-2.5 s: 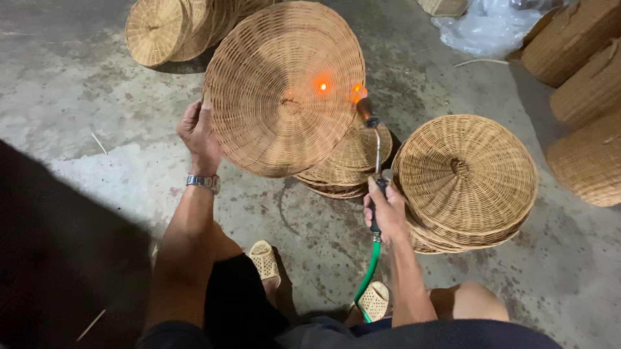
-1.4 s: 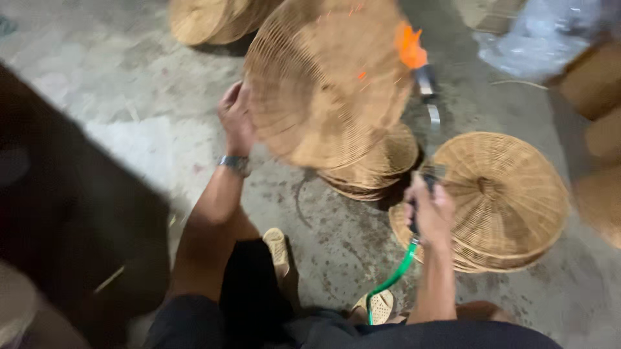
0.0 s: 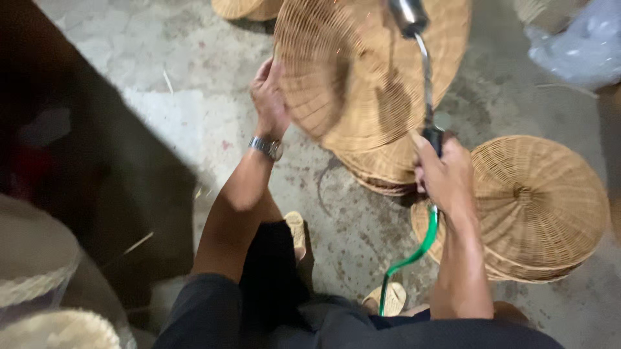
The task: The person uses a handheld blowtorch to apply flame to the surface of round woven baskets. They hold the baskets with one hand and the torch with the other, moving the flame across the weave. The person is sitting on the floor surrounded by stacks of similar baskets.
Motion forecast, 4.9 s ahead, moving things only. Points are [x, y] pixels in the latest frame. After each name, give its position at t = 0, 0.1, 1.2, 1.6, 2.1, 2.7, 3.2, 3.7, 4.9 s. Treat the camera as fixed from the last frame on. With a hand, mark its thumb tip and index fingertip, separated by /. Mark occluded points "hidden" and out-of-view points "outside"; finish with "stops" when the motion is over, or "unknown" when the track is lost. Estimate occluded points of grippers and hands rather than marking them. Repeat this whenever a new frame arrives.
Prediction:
round woven wicker tray: [369, 56] [364, 59] [363, 69] [362, 58] [358, 72] [345, 54] [346, 43] [335, 36] [400, 49]
blowtorch with green hose: [430, 107] [449, 123] [416, 133] [460, 172] [479, 125] [464, 160] [404, 179] [417, 191] [498, 136]
left hand: [276, 62]/[284, 55] [276, 59]/[283, 51] [281, 63]/[286, 54] [271, 58]/[279, 51] [275, 65]/[280, 57] [253, 60]/[264, 55] [255, 58]/[265, 50] [245, 57]/[255, 48] [286, 81]/[297, 71]
right hand: [416, 141]/[418, 160] [429, 157]/[430, 177] [415, 164]/[419, 183] [446, 195]/[443, 215] [463, 141]/[460, 160] [451, 182]/[447, 200] [403, 208]/[399, 213] [405, 216]/[401, 228] [450, 147]/[457, 147]

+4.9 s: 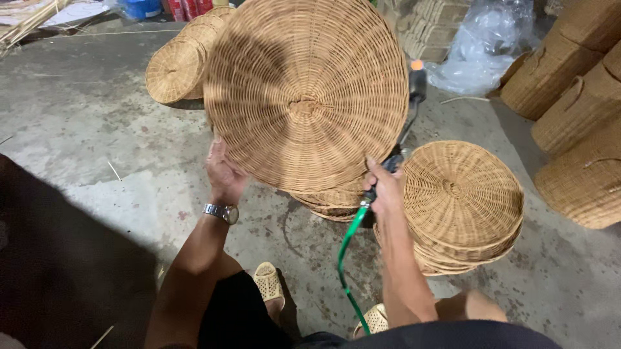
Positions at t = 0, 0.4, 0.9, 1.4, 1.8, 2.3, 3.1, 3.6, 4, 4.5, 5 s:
round woven wicker tray: [306, 95] [327, 168] [326, 197] [278, 150] [271, 155] [281, 154] [291, 143] [290, 140] [291, 139] [288, 122] [284, 117]
blowtorch with green hose: [402, 143] [411, 118] [399, 131] [358, 183] [363, 178] [390, 178] [367, 163] [393, 158] [360, 169] [361, 187] [388, 175]
left hand: [218, 140]/[227, 130] [259, 146]/[248, 119] [292, 168]/[280, 173] [267, 149]/[263, 144] [256, 149]/[255, 145] [239, 145]/[238, 145] [237, 139]/[231, 145] [224, 139]/[224, 144] [228, 140]/[228, 145] [218, 136]/[222, 131] [210, 135]/[216, 132]
right hand: [371, 161]/[377, 160] [400, 162]/[404, 148] [389, 167]/[397, 171] [368, 210]/[379, 227] [373, 205]/[381, 220] [393, 198]/[401, 217] [377, 190]/[384, 210] [402, 183]/[400, 201] [372, 197]/[375, 215] [373, 211]/[373, 229] [386, 191]/[386, 213]

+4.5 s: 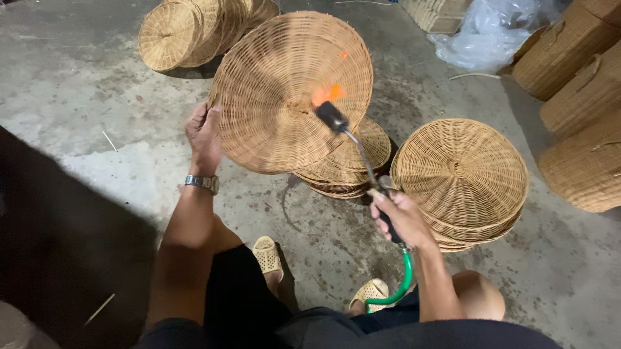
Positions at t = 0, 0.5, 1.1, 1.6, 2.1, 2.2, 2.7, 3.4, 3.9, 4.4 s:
round woven wicker tray: [291, 94] [287, 89] [278, 86] [274, 78] [270, 73] [271, 76] [267, 69] [252, 60] [247, 58] [253, 61]
blowtorch with green hose: [367, 166] [395, 154] [401, 139] [390, 136] [363, 154] [376, 144] [391, 134] [378, 163] [390, 138] [359, 154]
left hand: [216, 107]/[220, 102] [208, 106]/[214, 103] [194, 103]/[202, 99] [197, 102]/[205, 98] [190, 100]/[199, 93] [190, 102]/[198, 94] [189, 103]/[196, 94] [175, 99]/[186, 89] [170, 99]/[183, 87] [181, 100]/[189, 91]
right hand: [377, 190]/[376, 209] [392, 171]/[391, 194] [406, 162]/[407, 184] [388, 158]/[389, 181] [366, 177]/[372, 195] [380, 166]/[383, 186] [390, 155]/[396, 177] [385, 197]/[386, 215] [394, 165]/[396, 184] [359, 183]/[361, 203]

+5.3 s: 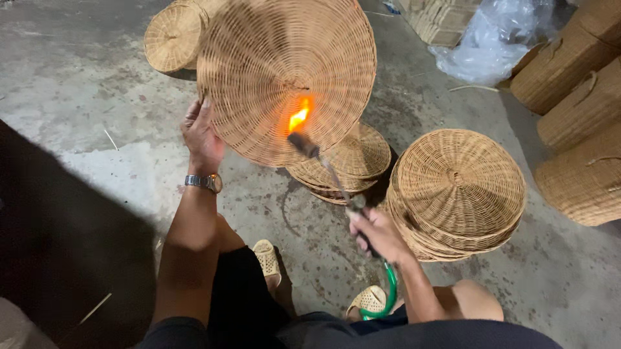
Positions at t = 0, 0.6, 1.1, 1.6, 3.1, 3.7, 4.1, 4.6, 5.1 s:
round woven wicker tray: [287, 78] [290, 86] [287, 87] [286, 99] [264, 136] [234, 183] [223, 171] [254, 143] [265, 134]
blowtorch with green hose: [342, 190] [381, 173] [355, 157] [392, 134] [353, 173] [365, 180] [333, 182] [317, 169] [324, 155]
left hand: [204, 100]/[210, 93] [216, 104]/[222, 97] [229, 106]/[235, 95] [223, 102]/[231, 96] [238, 123]/[241, 115] [212, 153]/[205, 154] [200, 155]/[198, 144] [207, 131]/[210, 123] [218, 121]/[217, 116]
right hand: [355, 214]/[357, 232] [384, 193]/[387, 211] [357, 185]/[365, 204] [391, 149]/[396, 170] [354, 189]/[360, 207] [367, 199]/[370, 215] [336, 201]/[344, 219] [323, 192]/[327, 207] [332, 179]/[334, 196]

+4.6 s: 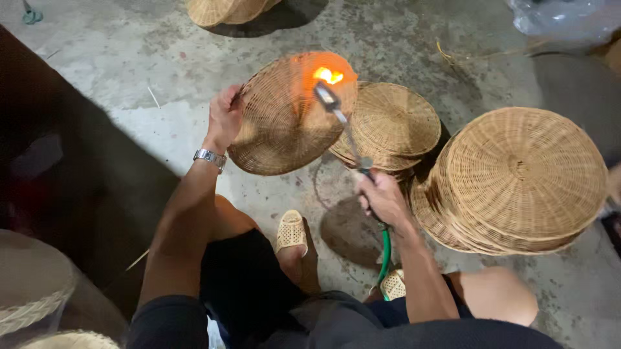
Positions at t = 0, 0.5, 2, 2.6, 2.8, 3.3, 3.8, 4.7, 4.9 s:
round woven wicker tray: [291, 113] [304, 104] [308, 75] [309, 67] [316, 65] [349, 86] [363, 131] [347, 110] [349, 101]
blowtorch with green hose: [355, 148] [364, 134] [381, 143] [382, 145] [429, 135] [433, 155] [485, 97] [398, 144] [379, 156]
left hand: [245, 96]/[248, 89] [256, 87]/[255, 82] [237, 75]/[240, 63] [235, 71]/[238, 57] [237, 69]/[241, 54] [254, 86]/[260, 74] [280, 89]/[290, 81] [303, 87]/[306, 97] [294, 80]/[301, 83]
right hand: [358, 174]/[361, 190] [370, 161]/[370, 180] [378, 169]/[376, 187] [385, 170]/[386, 189] [409, 168]/[408, 173] [424, 149]/[424, 151] [443, 135]/[464, 130] [400, 171]/[400, 189] [387, 184]/[391, 201]

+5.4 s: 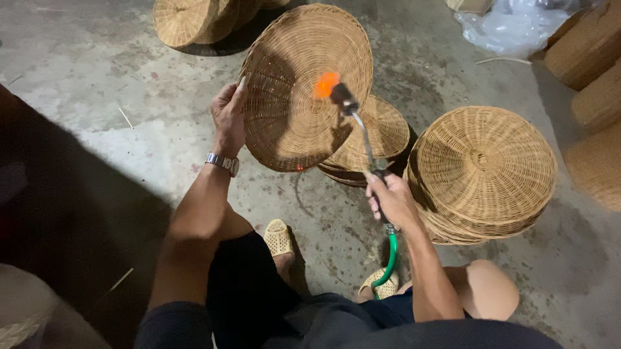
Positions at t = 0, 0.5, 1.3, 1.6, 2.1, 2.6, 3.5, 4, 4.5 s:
round woven wicker tray: [306, 88] [295, 76] [281, 65] [290, 75] [291, 80] [295, 97] [292, 119] [296, 121] [292, 116]
blowtorch with green hose: [370, 152] [350, 172] [364, 175] [380, 147] [394, 148] [387, 156] [392, 154] [360, 138] [364, 160]
left hand: [241, 87]/[247, 87] [225, 81]/[232, 75] [203, 78]/[210, 73] [210, 80]/[220, 77] [216, 84]/[223, 82] [224, 87]/[230, 87] [240, 95]/[243, 100] [249, 94]/[251, 105] [247, 91]/[251, 102]
right hand: [367, 177]/[369, 195] [359, 201]/[361, 215] [370, 193]/[373, 209] [386, 173]/[384, 188] [393, 164]/[392, 183] [390, 174]/[392, 192] [389, 163]/[393, 183] [365, 165]/[369, 184] [369, 176]/[376, 193]

